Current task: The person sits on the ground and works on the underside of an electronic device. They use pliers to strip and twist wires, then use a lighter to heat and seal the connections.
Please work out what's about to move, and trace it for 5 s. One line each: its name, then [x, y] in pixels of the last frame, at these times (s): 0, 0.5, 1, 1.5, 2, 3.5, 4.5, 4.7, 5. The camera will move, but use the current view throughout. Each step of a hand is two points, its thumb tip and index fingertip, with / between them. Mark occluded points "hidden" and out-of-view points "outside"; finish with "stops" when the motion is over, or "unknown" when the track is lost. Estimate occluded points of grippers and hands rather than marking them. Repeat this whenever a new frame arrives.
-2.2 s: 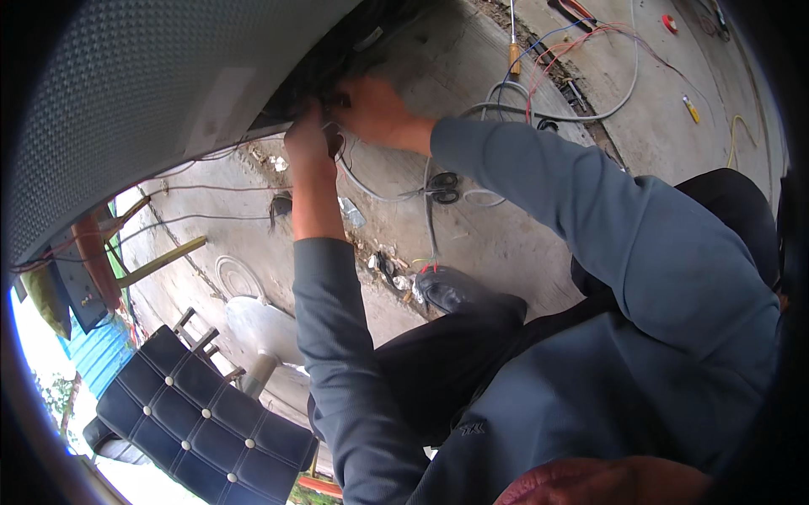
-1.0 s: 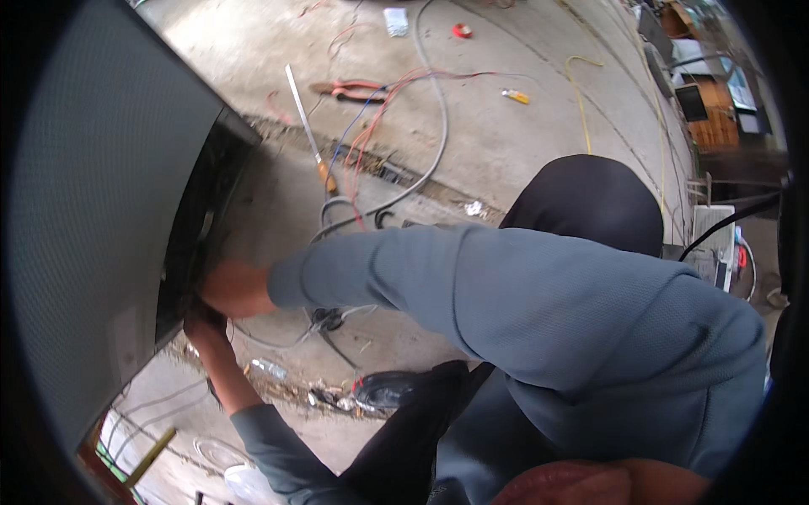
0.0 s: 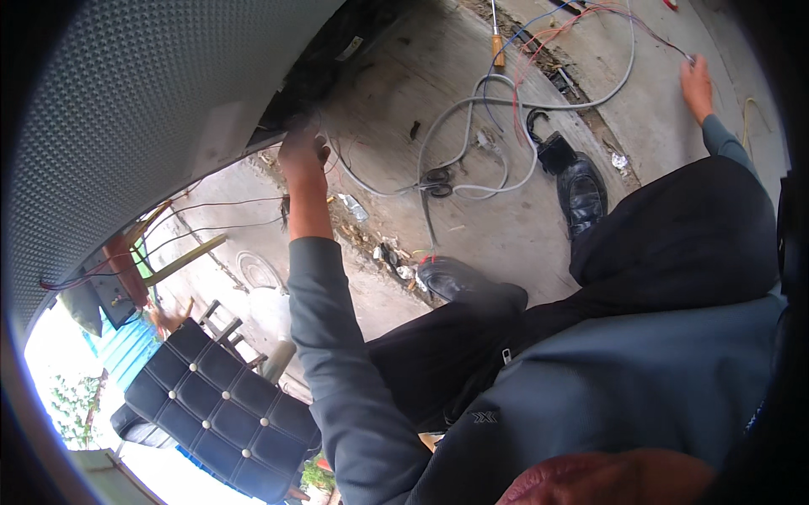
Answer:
yellow lighter: [690, 59] [478, 144] [451, 142] [451, 142] [451, 142] [451, 142] hidden hidden hidden
black-handled scissors: [431, 184] [431, 184] [431, 184] [431, 184] [421, 185] [329, 137] [315, 139] [312, 134] [312, 131]
thin red and black wires: [234, 203] [239, 189] [242, 180] [245, 174] [244, 181] [251, 188] [249, 192] [246, 191] [243, 194]
left hand: [315, 122]/[309, 116] [314, 113]/[313, 107] [305, 112]/[310, 105] [303, 110]/[304, 107] [312, 110]/[312, 109] [310, 117]/[312, 110] [301, 117]/[307, 108] stops
right hand: [684, 60]/[689, 58] [499, 151]/[489, 134] [497, 113]/[488, 99] [452, 182]/[444, 171] [444, 192]/[439, 187] [322, 130]/[332, 139] [304, 130]/[314, 132] [300, 125]/[314, 128] [302, 123]/[315, 127]

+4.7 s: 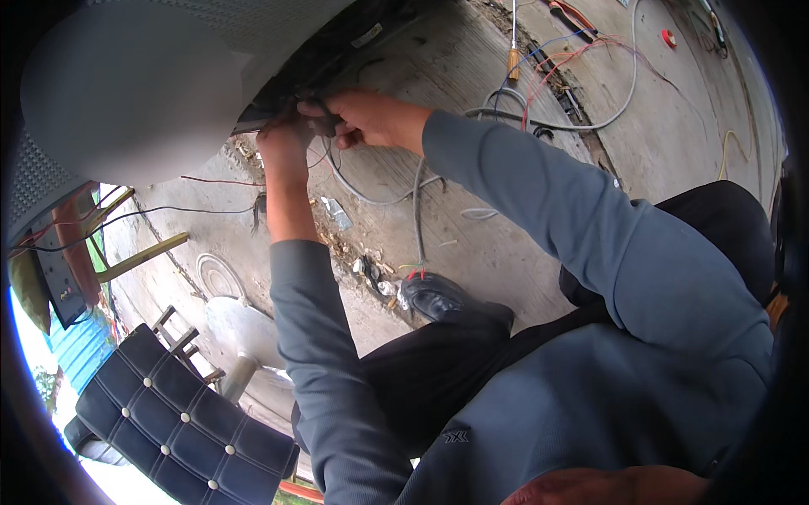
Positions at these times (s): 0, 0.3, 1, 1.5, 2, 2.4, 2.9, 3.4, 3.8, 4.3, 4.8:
black-handled scissors: [320, 116] [321, 113] [344, 119] [382, 151] [407, 141] [407, 141] [407, 141] [407, 141] [406, 144] [405, 147] [404, 150]
thin red and black wires: [221, 182] [217, 186] [222, 186] [220, 190] [207, 191] [195, 204] [202, 195] [202, 195] [210, 197] [221, 182] [218, 173]
left hand: [293, 105]/[301, 95] [292, 110]/[297, 97] [292, 105]/[299, 97] [290, 109]/[288, 106] [282, 105]/[277, 111] [268, 108]/[277, 104] [281, 99]/[296, 92] [282, 95]/[299, 88] [270, 86]/[283, 79] [272, 84]/[297, 70] [287, 100]/[294, 107]
right hand: [301, 109]/[313, 117] [303, 108]/[314, 116] [341, 129]/[346, 112] [404, 157]/[398, 151] [299, 103]/[292, 100] [298, 96]/[302, 97] [312, 92]/[305, 91] [298, 91]/[296, 88] [283, 75]/[287, 74] [285, 65]/[292, 64] [427, 145]/[422, 132]

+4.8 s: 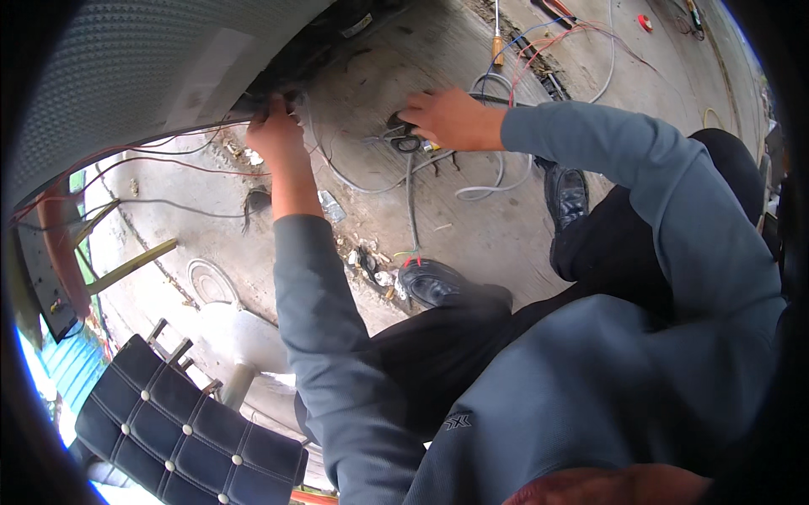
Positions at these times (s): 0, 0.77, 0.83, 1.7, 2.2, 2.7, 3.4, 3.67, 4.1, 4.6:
black-handled scissors: [397, 134] [378, 138] [375, 135] [311, 114] [280, 106] [280, 99] [342, 106] [341, 104] [427, 86] [443, 79]
thin red and black wires: [209, 169] [189, 176] [190, 173] [195, 187] [194, 194] [194, 200] [203, 178] [200, 176] [219, 166] [197, 163]
left hand: [277, 93]/[283, 99] [270, 99]/[268, 98] [272, 98]/[267, 99] [265, 110]/[265, 105] [273, 116]/[271, 113] [268, 128]/[262, 118] [273, 101]/[276, 93] [272, 98]/[273, 95] [303, 68]/[295, 70] [278, 69]/[276, 57]
right hand: [417, 130]/[412, 118] [400, 146]/[392, 140] [395, 147]/[388, 139] [277, 95]/[289, 113] [271, 93]/[275, 100] [277, 101]/[274, 94] [342, 119]/[343, 101] [347, 118]/[346, 98] [435, 87]/[432, 79] [439, 153]/[437, 147]

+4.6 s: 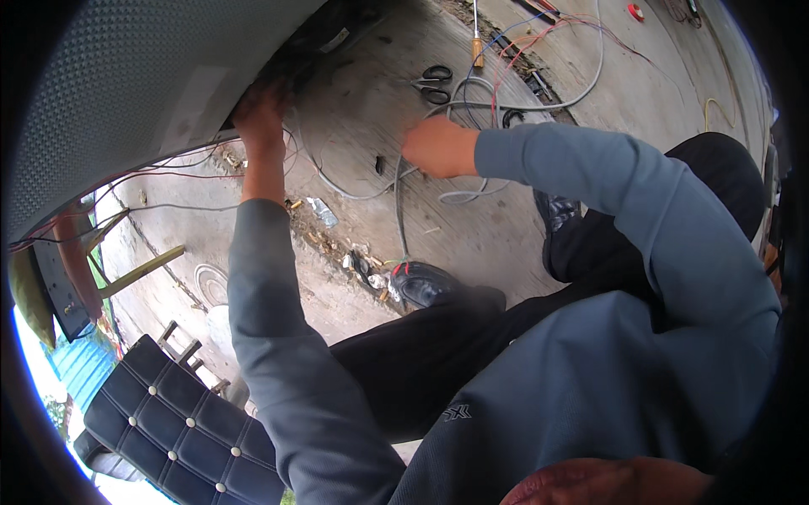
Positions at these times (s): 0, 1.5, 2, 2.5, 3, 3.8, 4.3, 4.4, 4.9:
yellow lighter: hidden [323, 63] [328, 93] [315, 86] [309, 94] [307, 83] stops
left hand: [265, 85]/[264, 74] [289, 88]/[289, 83] stops
right hand: [424, 158]/[423, 152] [306, 70]/[316, 93] [323, 100]/[325, 116] [304, 102]/[324, 115] [314, 89]/[316, 108] [325, 81]/[316, 108] stops

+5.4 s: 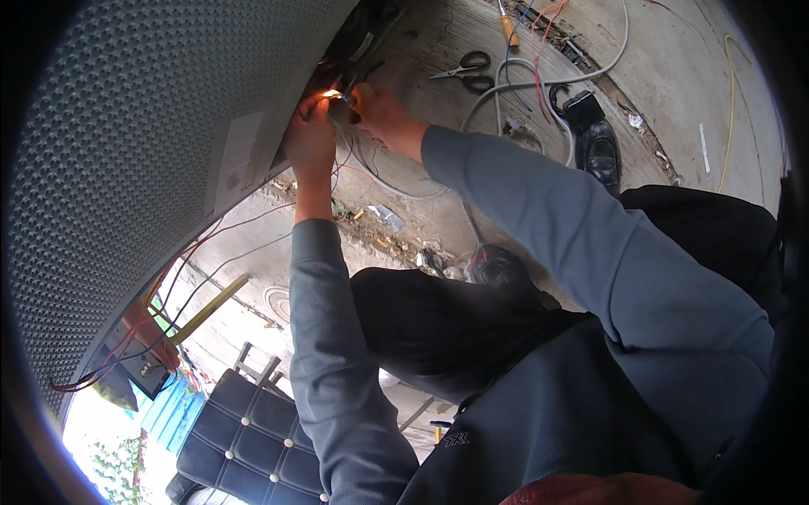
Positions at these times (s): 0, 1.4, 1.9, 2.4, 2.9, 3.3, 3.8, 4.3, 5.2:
yellow lighter: [350, 102] [397, 83] [347, 93] [379, 95] [391, 86] [368, 80] [353, 100] [345, 98] [342, 100]
right hand: [354, 90]/[356, 118] [377, 93]/[384, 99] [340, 108]/[356, 106] [358, 109]/[385, 116] [381, 97]/[394, 100] [362, 81]/[373, 93] [349, 87]/[361, 112] [353, 88]/[352, 106] [350, 88]/[351, 114]

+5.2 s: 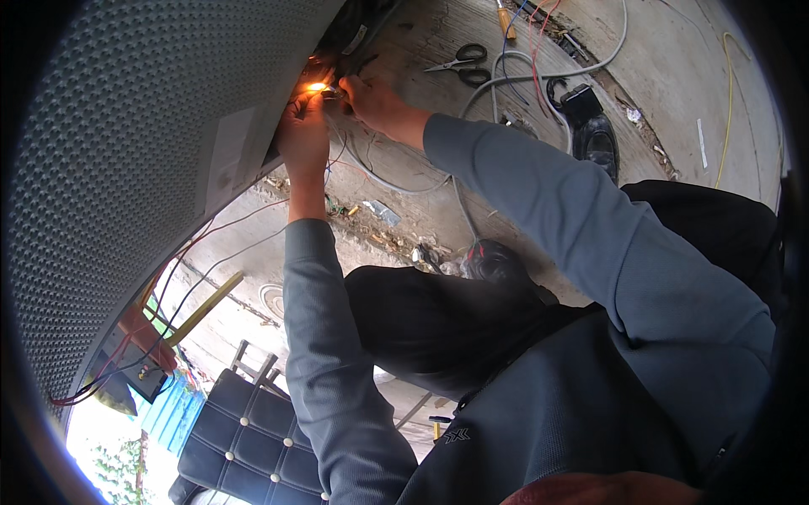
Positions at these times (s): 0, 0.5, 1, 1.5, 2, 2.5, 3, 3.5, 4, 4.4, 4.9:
yellow lighter: [336, 93] [338, 92] [380, 69] [330, 97] [399, 37] [437, 139] stops
thin red and black wires: [238, 222] [237, 220] [238, 221] [240, 219] [239, 218] [238, 217] [235, 215] [239, 224] [213, 215] [238, 236] [268, 215]
left hand: [317, 95]/[318, 95] [318, 94]/[319, 95] [318, 99]/[315, 95] [317, 101]/[315, 96] [317, 99]/[311, 94] [315, 98]/[314, 95] [313, 96]/[312, 93] [316, 106]/[316, 100] [313, 129]/[306, 111] [329, 143]/[311, 118] [339, 137]/[343, 132]
right hand: [344, 82]/[345, 107] [345, 78]/[347, 104] [358, 75]/[367, 81] [339, 105]/[338, 92] [383, 56]/[404, 56] [357, 94]/[365, 85] [366, 72]/[378, 70] [327, 94]/[335, 98] [328, 102]/[342, 101] [452, 180]/[457, 160] [362, 94]/[368, 89]

